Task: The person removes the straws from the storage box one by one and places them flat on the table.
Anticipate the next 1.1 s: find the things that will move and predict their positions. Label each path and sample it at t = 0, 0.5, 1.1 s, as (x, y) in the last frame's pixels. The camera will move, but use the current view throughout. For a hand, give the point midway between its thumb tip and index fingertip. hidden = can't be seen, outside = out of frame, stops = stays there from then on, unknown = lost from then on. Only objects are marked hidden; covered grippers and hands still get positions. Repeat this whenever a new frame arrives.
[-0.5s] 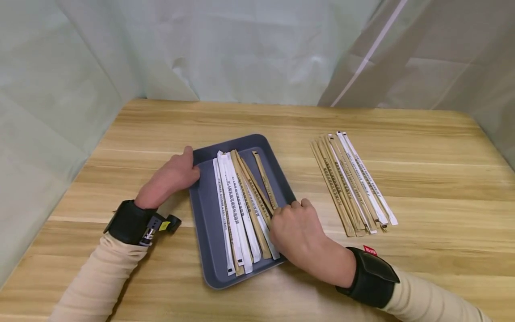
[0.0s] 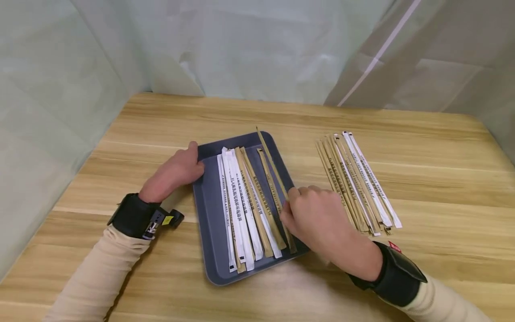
brown paper-wrapped straw: (279, 181) (299, 171) (323, 170)
right hand: (287, 210) (309, 199) (330, 199)

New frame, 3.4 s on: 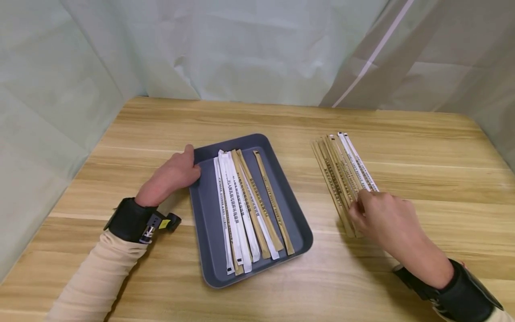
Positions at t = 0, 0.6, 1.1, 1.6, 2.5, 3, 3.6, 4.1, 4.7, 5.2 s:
brown paper-wrapped straw: (274, 201) (274, 201) (274, 201) (274, 201) (274, 201) (273, 202) (266, 195) (286, 172) (306, 169) (317, 173)
right hand: (352, 210) (356, 208) (359, 205) (362, 205) (318, 208) (277, 232) (275, 230) (299, 213) (320, 212) (328, 212)

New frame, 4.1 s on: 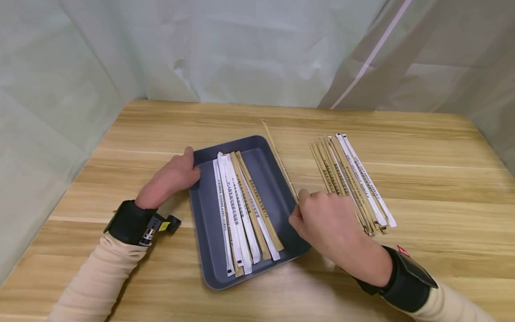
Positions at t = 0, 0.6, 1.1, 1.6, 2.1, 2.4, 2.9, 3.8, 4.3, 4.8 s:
brown paper-wrapped straw: (285, 174) (305, 170) (315, 174) (323, 179) (327, 183) (327, 185) stops
brown paper-wrapped straw: (258, 201) (258, 201) (258, 201) (258, 201) (258, 201) (258, 201) (258, 201) (258, 201) (258, 200) (272, 187)
right hand: (299, 214) (319, 212) (327, 213) (331, 216) (336, 215) (337, 214) (339, 213) (288, 219) (270, 239) (282, 223)

